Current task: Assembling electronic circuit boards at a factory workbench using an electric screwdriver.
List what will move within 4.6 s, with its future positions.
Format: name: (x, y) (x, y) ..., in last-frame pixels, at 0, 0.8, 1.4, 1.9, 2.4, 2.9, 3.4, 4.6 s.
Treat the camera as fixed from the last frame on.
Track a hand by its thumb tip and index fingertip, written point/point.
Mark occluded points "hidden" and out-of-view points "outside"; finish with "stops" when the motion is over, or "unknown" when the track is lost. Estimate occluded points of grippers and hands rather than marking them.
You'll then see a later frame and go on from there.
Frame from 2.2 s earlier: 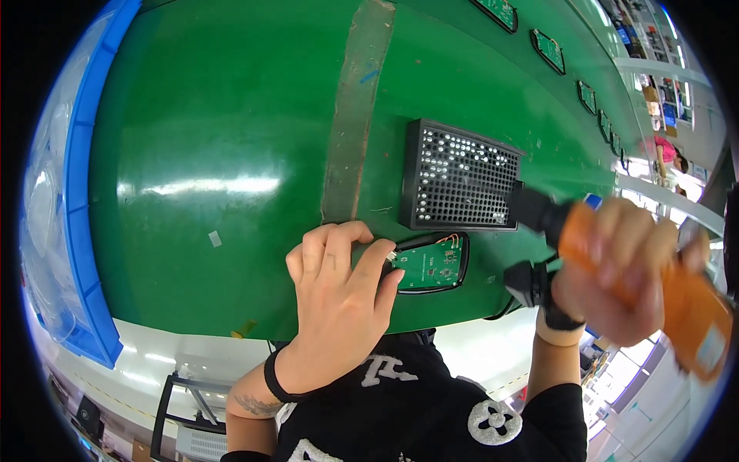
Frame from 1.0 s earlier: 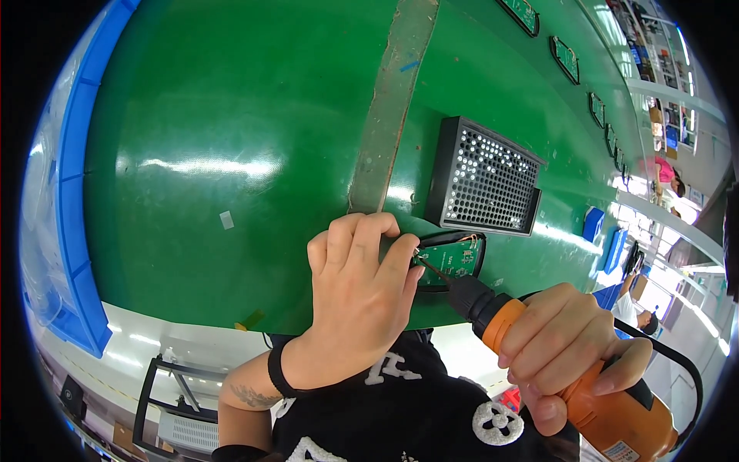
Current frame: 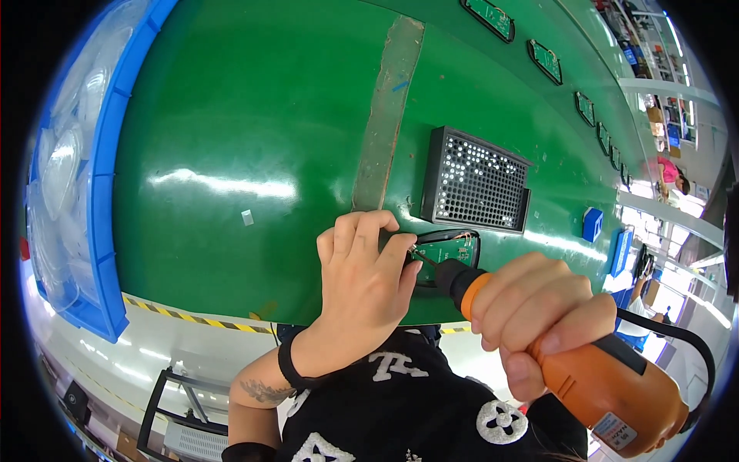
orange electric screwdriver: (554, 344) (657, 175) (660, 179) (652, 196) (646, 180) (640, 184) (640, 190) (553, 388)
green circuit board in black housing: (436, 259) (428, 274) outside outside stops
green circuit board in black housing: (488, 16) (488, 16) (488, 16) (491, 12) (501, 124) (407, 290) (422, 281) (434, 275)
left hand: (406, 266)/(413, 240) (418, 294)/(431, 255) outside (463, 34)/(477, 7) (466, 184)/(492, 127) (399, 332)/(410, 300) (411, 315)/(424, 287) (411, 301)/(428, 285)
right hand: (501, 365)/(560, 337) (701, 187)/(690, 147) (669, 172)/(670, 130) (633, 189)/(668, 164) (630, 178)/(658, 149) (627, 176)/(656, 142) (628, 185)/(659, 146) (521, 411)/(581, 402)

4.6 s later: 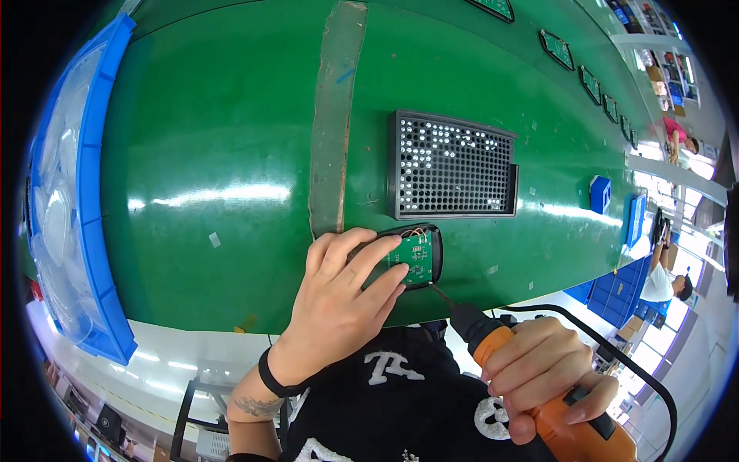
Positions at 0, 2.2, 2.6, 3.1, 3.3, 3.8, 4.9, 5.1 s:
orange electric screwdriver: (543, 387) (633, 253) (532, 389) (519, 392) (520, 392) (441, 420) (496, 437) (506, 436)
left hand: (389, 287)/(402, 269) (382, 282)/(378, 254) (378, 284)/(378, 255) unknown
right hand: (505, 412)/(575, 407) (636, 257)/(692, 196) (489, 429)/(587, 396) (482, 426)/(575, 393) (484, 427)/(575, 394) (433, 448)/(510, 443) (443, 427)/(520, 432) (464, 438)/(551, 436)

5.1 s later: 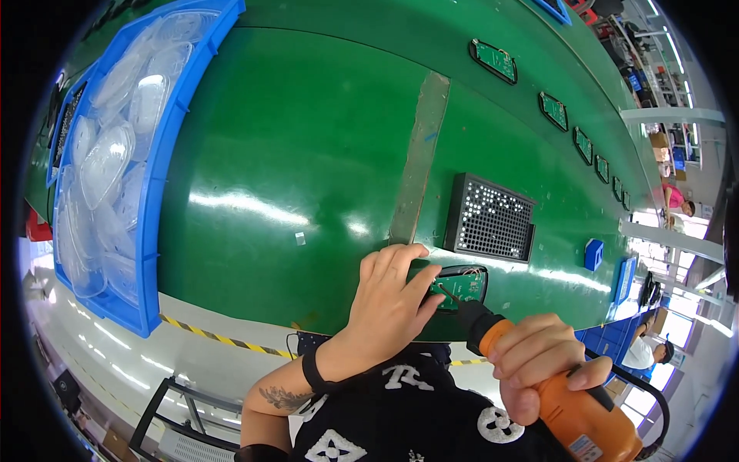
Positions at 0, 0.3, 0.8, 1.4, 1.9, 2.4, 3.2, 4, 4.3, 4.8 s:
orange electric screwdriver: (548, 381) (559, 369) (564, 363) (551, 359) (540, 357) (556, 355) (640, 248) (624, 238) (619, 233) (618, 264)
green circuit board in black housing: (455, 288) (457, 287) (458, 286) (455, 287) (453, 286) (457, 282) outside hidden hidden hidden
green circuit board in black housing: (493, 60) (493, 60) (493, 60) (493, 60) (493, 60) (493, 60) (477, 48) (455, 304) (457, 299) (461, 297)
left hand: (433, 298)/(437, 275) (433, 297)/(436, 287) (434, 300)/(437, 287) (430, 294)/(432, 273) (429, 295)/(431, 274) (431, 296)/(436, 275) (475, 38)/(473, 6) (443, 334)/(456, 309) (450, 326)/(459, 300) (450, 323)/(461, 301)
right hand: (517, 393)/(579, 374) (534, 388)/(602, 358) (550, 386)/(602, 349) (515, 375)/(583, 346) (518, 373)/(570, 343) (507, 361)/(574, 333) (621, 240)/(650, 217) (617, 231)/(637, 210) (618, 230)/(638, 206) (627, 275)/(652, 249)

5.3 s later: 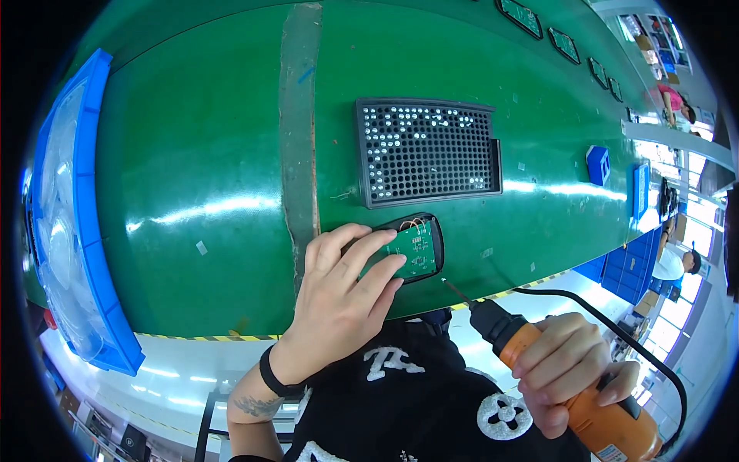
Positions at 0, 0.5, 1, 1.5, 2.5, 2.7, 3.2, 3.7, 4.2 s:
orange electric screwdriver: (566, 383) (552, 377) (549, 374) (539, 380) (562, 137) (563, 137) (490, 388) (492, 376) (484, 393)
green circuit board in black housing: (404, 251) (405, 251) (406, 252) (405, 254) (387, 258) (386, 258) (398, 255) stops
left hand: (386, 284)/(399, 262) (387, 284)/(399, 262) (387, 284)/(398, 264) (387, 285)/(398, 268) (361, 284)/(348, 256) (364, 284)/(352, 256) (377, 279)/(366, 250) unknown
right hand: (547, 415)/(608, 390) (523, 404)/(594, 385) (520, 403)/(593, 382) (503, 409)/(567, 384) (614, 142)/(626, 38) (617, 142)/(625, 44) (481, 460)/(576, 444) (467, 443)/(559, 404) (438, 432)/(520, 419)

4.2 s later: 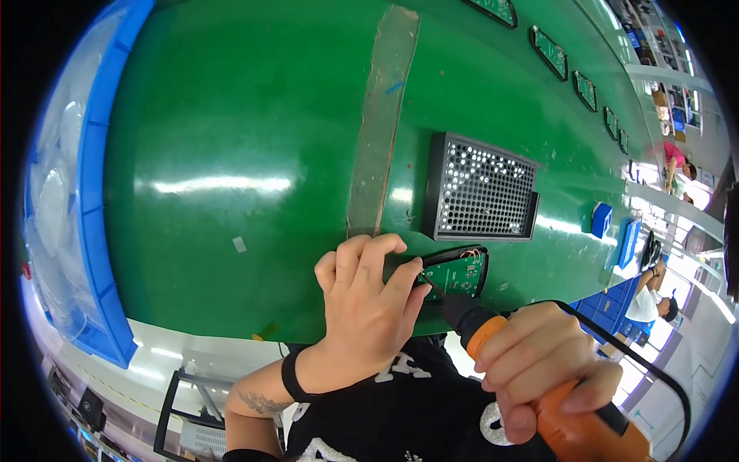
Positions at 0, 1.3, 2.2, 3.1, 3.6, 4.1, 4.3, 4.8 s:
orange electric screwdriver: (543, 381) (669, 272) (657, 230) (572, 407) (558, 400) (557, 398) (550, 400) (548, 415)
green circuit board in black housing: (448, 275) outside stops
green circuit board in black housing: hidden outside (421, 277) (430, 279) (432, 278) (434, 280) (430, 281) (425, 277)
left hand: (413, 291)/(416, 267) (457, 4)/outside (405, 314)/(418, 288) (409, 306)/(426, 291) stops
right hand: (505, 414)/(570, 394) (643, 253)/(682, 232) (630, 197)/(656, 173) (549, 431)/(601, 416) (525, 421)/(581, 410) (523, 421)/(580, 410) (519, 423)/(575, 413) (505, 436)/(560, 423)

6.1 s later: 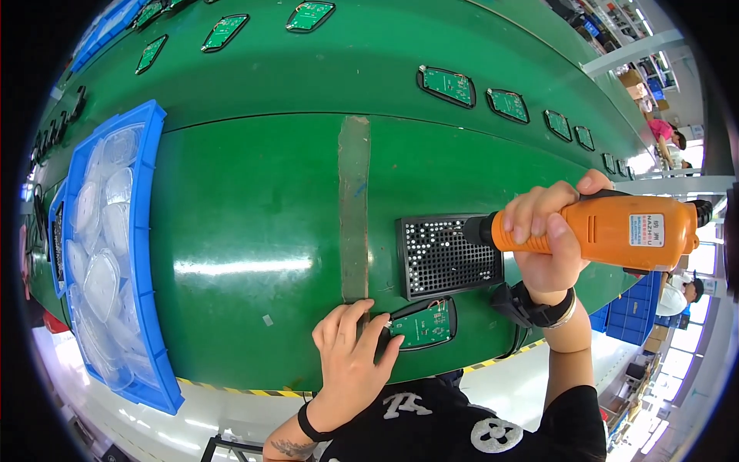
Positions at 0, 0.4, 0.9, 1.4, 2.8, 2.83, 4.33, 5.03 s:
orange electric screwdriver: (589, 231) (581, 235) (534, 387) (492, 409) (612, 260) (609, 257) (545, 411) (535, 405)
green circuit board in black housing: hidden (421, 328) (420, 328) (425, 328) (365, 40) (365, 40) hidden hidden
green circuit board in black housing: (446, 85) (446, 85) (446, 85) (446, 85) (446, 85) (435, 82) (438, 331) (439, 332)
right hand: (551, 217)/(584, 181) (562, 223)/(586, 177) (524, 425)/(594, 386) (468, 437)/(519, 412) (611, 263)/(633, 219) (607, 259)/(629, 215) (545, 447)/(583, 437) (533, 435)/(568, 423)

